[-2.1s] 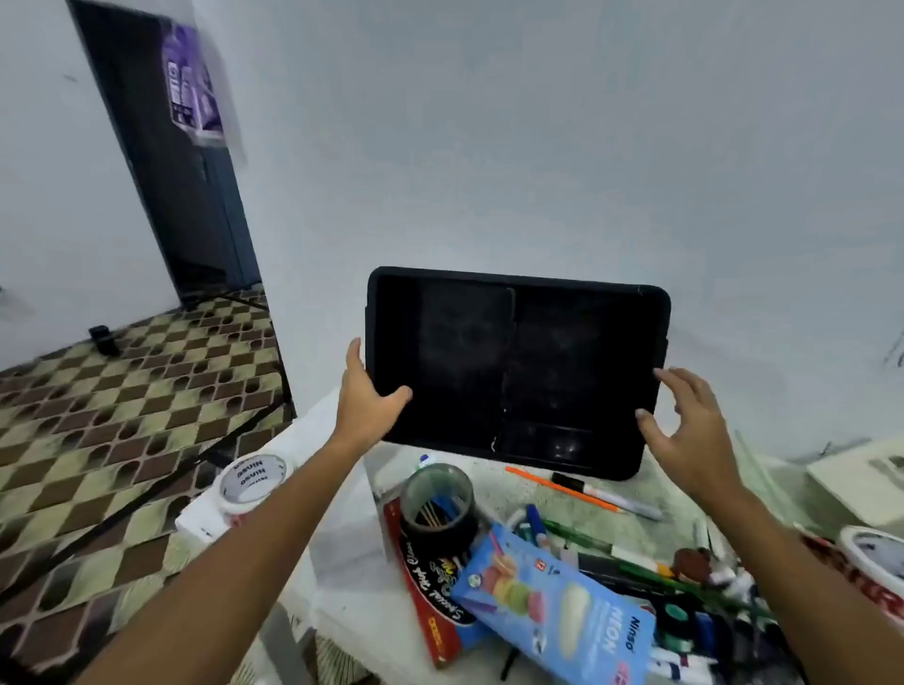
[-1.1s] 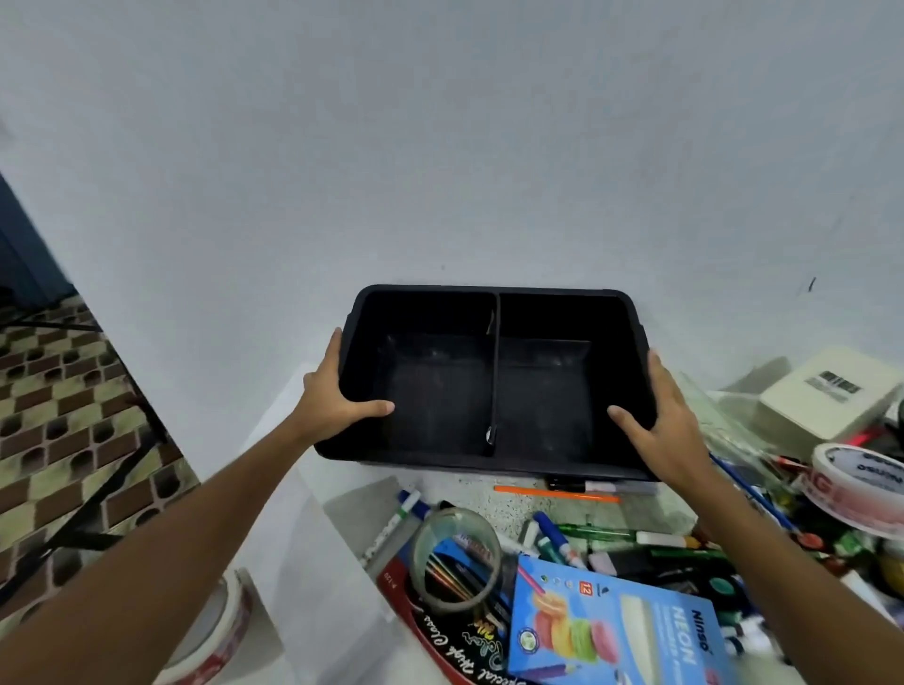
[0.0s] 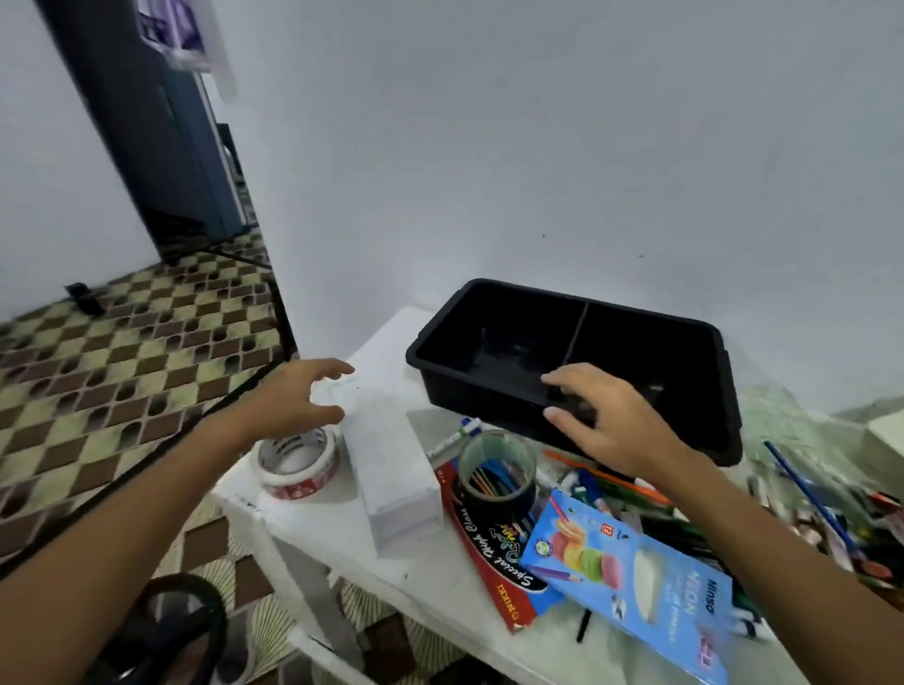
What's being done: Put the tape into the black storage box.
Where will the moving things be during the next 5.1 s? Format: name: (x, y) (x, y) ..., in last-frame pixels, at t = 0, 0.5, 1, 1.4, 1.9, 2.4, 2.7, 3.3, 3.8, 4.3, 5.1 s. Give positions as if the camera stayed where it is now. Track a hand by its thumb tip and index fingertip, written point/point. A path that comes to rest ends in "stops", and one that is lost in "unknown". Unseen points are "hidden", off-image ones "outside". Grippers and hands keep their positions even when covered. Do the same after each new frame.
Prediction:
white tape roll with red lettering: (297, 460) (295, 452) (411, 291) (481, 301) (497, 325) (500, 330) (495, 320) stops
black tape roll with green core: (497, 477) (489, 457) (519, 302) (541, 302) (541, 335) stops
white tape roll with red lettering: outside outside outside outside outside outside outside outside outside (774, 349) (485, 333)
black tape roll with green core: outside outside outside outside outside outside outside outside outside (900, 341) (545, 293)
left hand: (346, 412)/(353, 372) (321, 474)/(307, 408) (423, 312)/(437, 257) (488, 326)/(517, 282) (499, 349)/(526, 311) (499, 358)/(519, 317) (562, 322)/(572, 296) outside outside (764, 385)/(802, 316) (477, 358)/(513, 305)
right hand: (547, 408)/(541, 377) (469, 504)/(462, 414) (496, 322)/(518, 261) (512, 322)/(537, 279) (527, 360)/(542, 318) (525, 357)/(540, 320) (605, 306)/(622, 280) outside outside (852, 374)/(894, 286) (534, 329)/(537, 277)

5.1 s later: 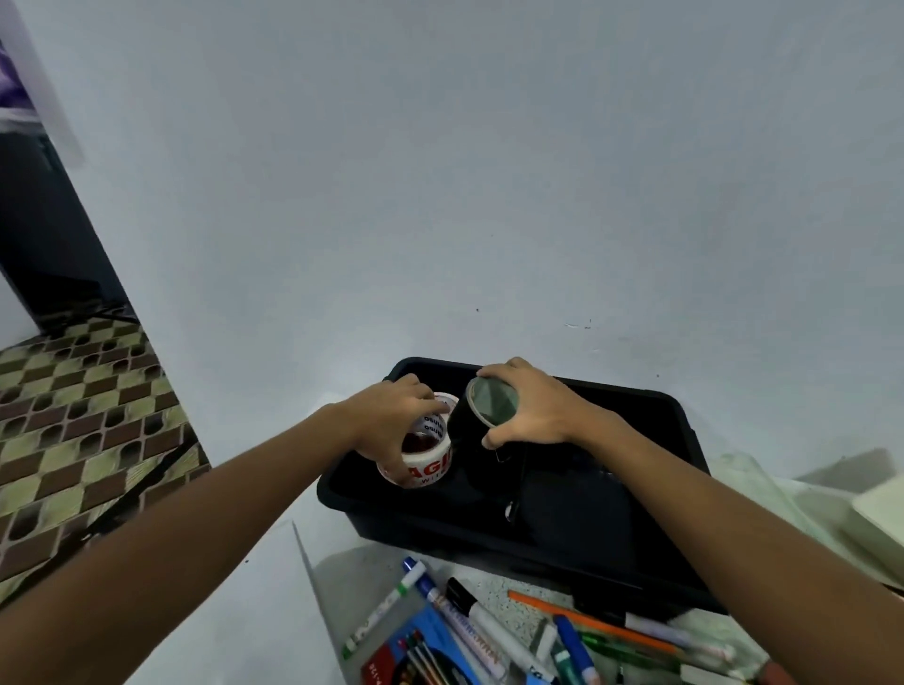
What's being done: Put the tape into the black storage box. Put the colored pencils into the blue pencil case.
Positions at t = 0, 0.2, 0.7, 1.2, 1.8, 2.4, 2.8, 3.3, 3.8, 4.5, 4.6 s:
black storage box: (530, 480) (530, 480) (530, 480) (530, 480) (530, 480) (524, 475) (510, 469) (485, 473) (726, 578) stops
white tape roll with red lettering: (420, 451) (415, 468) (418, 479) (418, 477) (421, 480) (398, 475) stops
black tape roll with green core: (489, 404) (475, 428) (467, 444) (469, 462) (467, 466) stops
left hand: (413, 479)/(452, 400) (401, 492)/(447, 420) (402, 497)/(448, 430) (401, 488)/(444, 428) (405, 502)/(448, 438) (415, 454)/(414, 396) (406, 453)/(400, 395) (421, 419)/(408, 394) outside/(846, 467) outside outside
right hand: (480, 441)/(476, 368) (474, 466)/(463, 399) (480, 486)/(455, 418) (482, 505)/(457, 429) (478, 507)/(452, 433) (623, 450)/(655, 417) (609, 456)/(647, 423) (613, 455)/(633, 423) outside outside outside

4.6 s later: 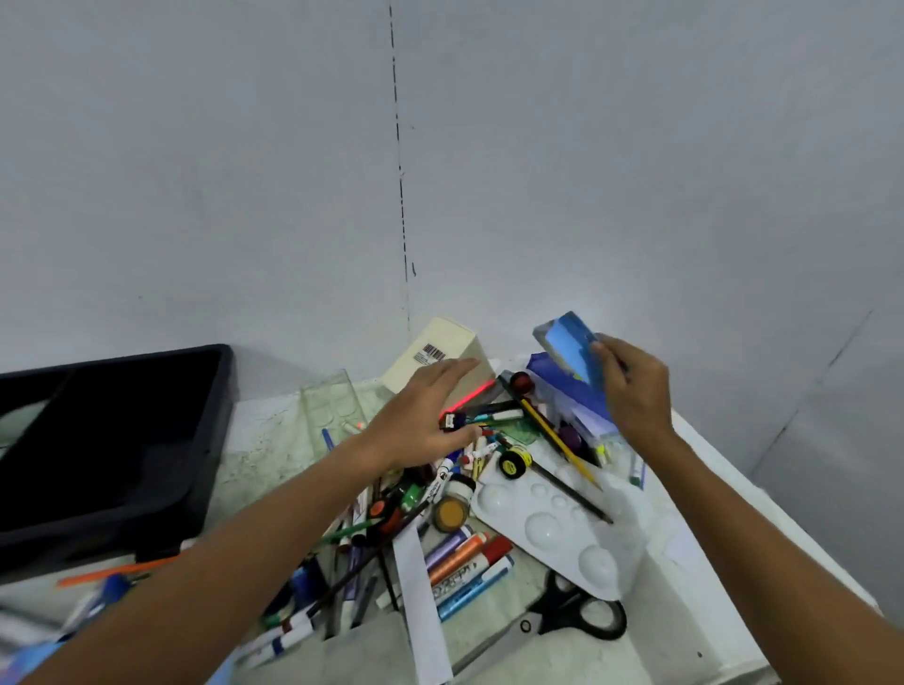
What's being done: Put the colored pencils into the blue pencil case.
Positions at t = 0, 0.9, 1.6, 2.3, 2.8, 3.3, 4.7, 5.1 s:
blue cardboard pencil case tray: (572, 350) (410, 449) (434, 614) (408, 635) (419, 632) (404, 638) stops
dark brown colored pencil: hidden hidden hidden hidden (398, 525) (368, 502) (243, 452) (232, 476)
green colored pencil: (293, 548) (293, 548) (293, 548) (293, 548) (293, 548) hidden (265, 449) (251, 483)
left hand: (481, 426)/(477, 354) (398, 516)/(368, 406) outside/(398, 558) outside/(367, 571) outside/(361, 562) (368, 531)/(349, 488) (251, 463)/(284, 469) (247, 481)/(272, 480)
right hand: (598, 345)/(585, 342) (447, 408)/(440, 379) (472, 681)/(428, 550) outside/(405, 563) (415, 518)/(408, 501) (412, 463)/(413, 462) (337, 433)/(313, 417) (345, 494)/(331, 499)

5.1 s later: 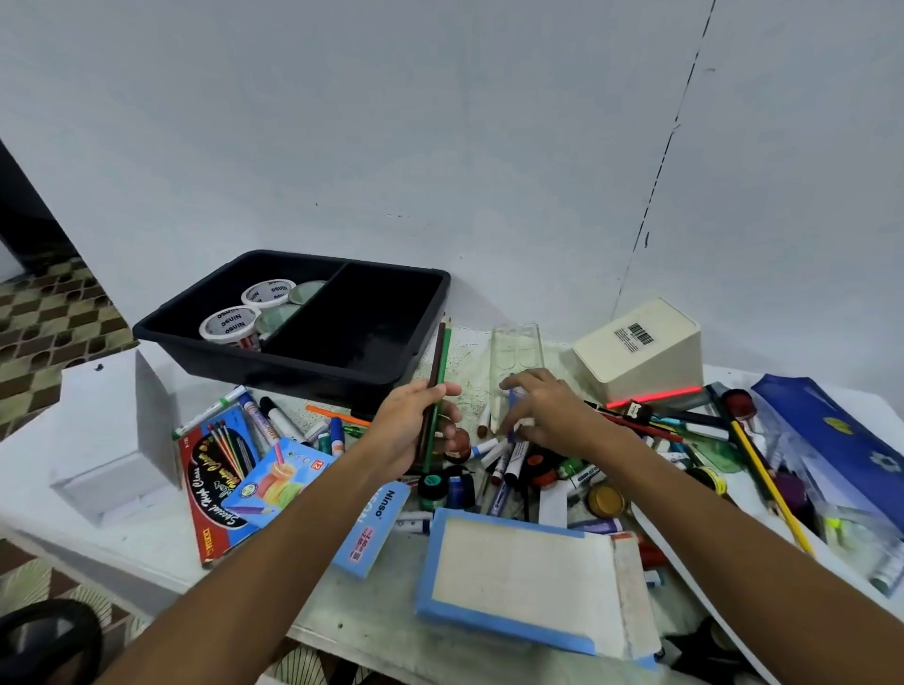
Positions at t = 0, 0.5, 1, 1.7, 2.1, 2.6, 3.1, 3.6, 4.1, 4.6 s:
dark brown colored pencil: (434, 379) (529, 355) (585, 374) (566, 365) (586, 368) (591, 354) (574, 380) (487, 480) (532, 493) (527, 548)
green colored pencil: (438, 393) (534, 359) (589, 381) (568, 374) (589, 373) (590, 361) (576, 389) (486, 481) (525, 497) (524, 554)
blue colored pencil: (511, 417) (556, 360) (605, 372) (579, 377) (601, 378) (600, 374) (582, 405) (489, 493) (522, 512) (524, 572)
red colored pencil: (636, 425) (636, 425) (643, 425) (660, 388) (607, 394) (608, 387) (592, 411) (493, 503) (521, 522) (522, 575)
left hand: (443, 388)/(461, 395) (540, 367)/(560, 375) (601, 395)/(616, 398) (580, 382)/(598, 392) (602, 394)/(620, 397) (511, 357)/(563, 383) (564, 457)/(571, 464) (486, 505)/(477, 519) (437, 587)/(453, 492) (435, 619)/(448, 497)
right hand: (512, 435)/(499, 433) (563, 334)/(564, 327) (689, 430)/(690, 428) (679, 317)/(676, 320) (614, 330)/(606, 337) (615, 321)/(592, 315) (572, 359)/(557, 352) (513, 508)/(504, 493) (513, 518)/(502, 519) (501, 574)/(518, 570)

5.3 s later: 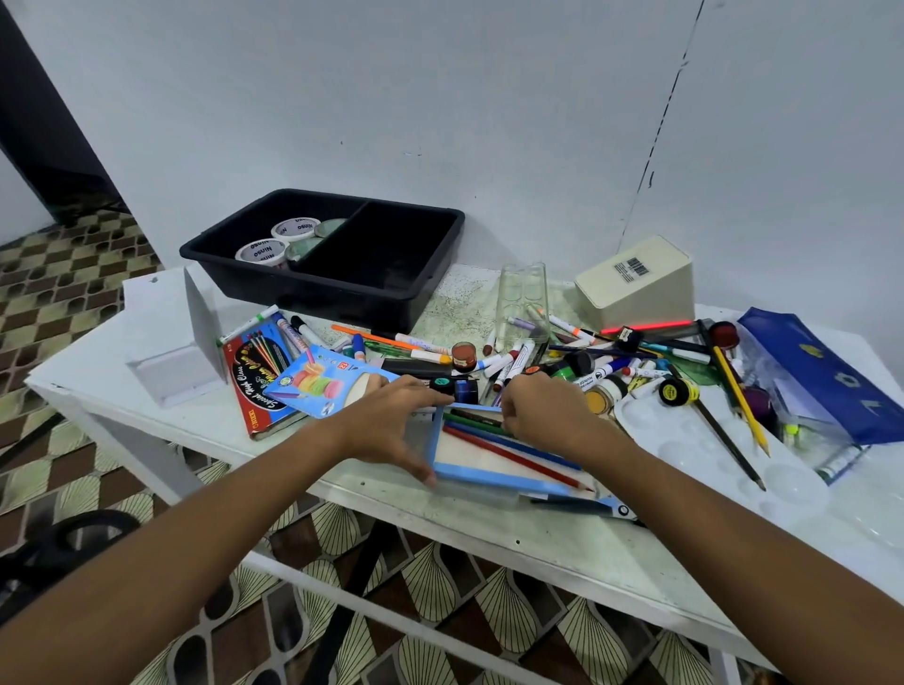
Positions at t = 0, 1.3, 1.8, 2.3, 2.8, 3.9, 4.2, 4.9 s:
dark brown colored pencil: (480, 415) (518, 462) stops
green colored pencil: (483, 425) (516, 469) stops
orange colored pencil: (374, 338) (374, 338) (374, 338) (382, 332) (396, 297) (569, 307) (561, 310) (713, 299)
dark purple colored pencil: hidden hidden hidden hidden hidden (598, 352) (595, 353) (698, 320)
left hand: (442, 478)/(452, 392) (396, 371)/(392, 347) (354, 328)/(364, 333) (346, 328)/(359, 330) (343, 318)/(351, 312) (561, 313)/(569, 305) (553, 311)/(563, 311) (697, 306)/(716, 316)
right hand: (508, 413)/(508, 410) (450, 349)/(445, 349) (430, 335)/(418, 343) (419, 342)/(421, 351) (448, 289)/(445, 289) (651, 353)/(645, 343) (642, 355)/(639, 351) (731, 288)/(739, 273)

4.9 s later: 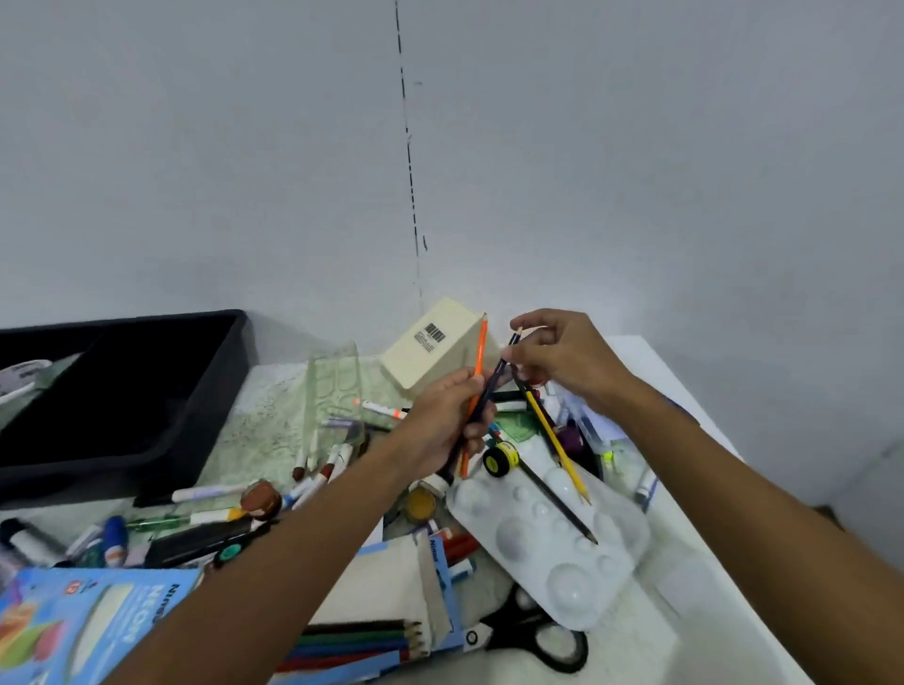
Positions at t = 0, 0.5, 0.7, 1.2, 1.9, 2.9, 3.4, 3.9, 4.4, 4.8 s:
orange colored pencil: (476, 388) (498, 391) (488, 387) (470, 364) (464, 384) (478, 385) (435, 344) (344, 347) (243, 496) (263, 538)
dark purple colored pencil: (487, 393) (503, 399) (491, 398) (481, 365) (468, 388) (484, 389) (448, 344) (374, 344) (281, 487) (303, 520)
black colored pencil: (555, 501) (539, 479) (536, 479) (497, 416) (476, 368) (496, 356) (471, 319) (381, 344) (285, 491) (306, 525)
yellow colored pencil: (557, 445) (557, 445) (557, 445) (557, 445) (562, 445) (502, 387) (469, 347) (369, 369) (284, 508) (266, 564)
left hand: (483, 378)/(502, 385) (510, 393)/(523, 395) (499, 389)/(514, 394) (469, 382)/(488, 390) (484, 378)/(494, 383) (501, 382)/(516, 384) (377, 347)/(439, 365) (373, 408)/(388, 419) (277, 506)/(280, 529) (218, 584)/(204, 554)
right hand: (504, 355)/(509, 335) (543, 499)/(548, 490) (538, 489)/(542, 484) (531, 413)/(526, 415) (562, 481)/(590, 474) (487, 323)/(475, 331) (463, 285)/(448, 289) (361, 317)/(344, 318) (290, 499)/(295, 486) (286, 544)/(279, 555)

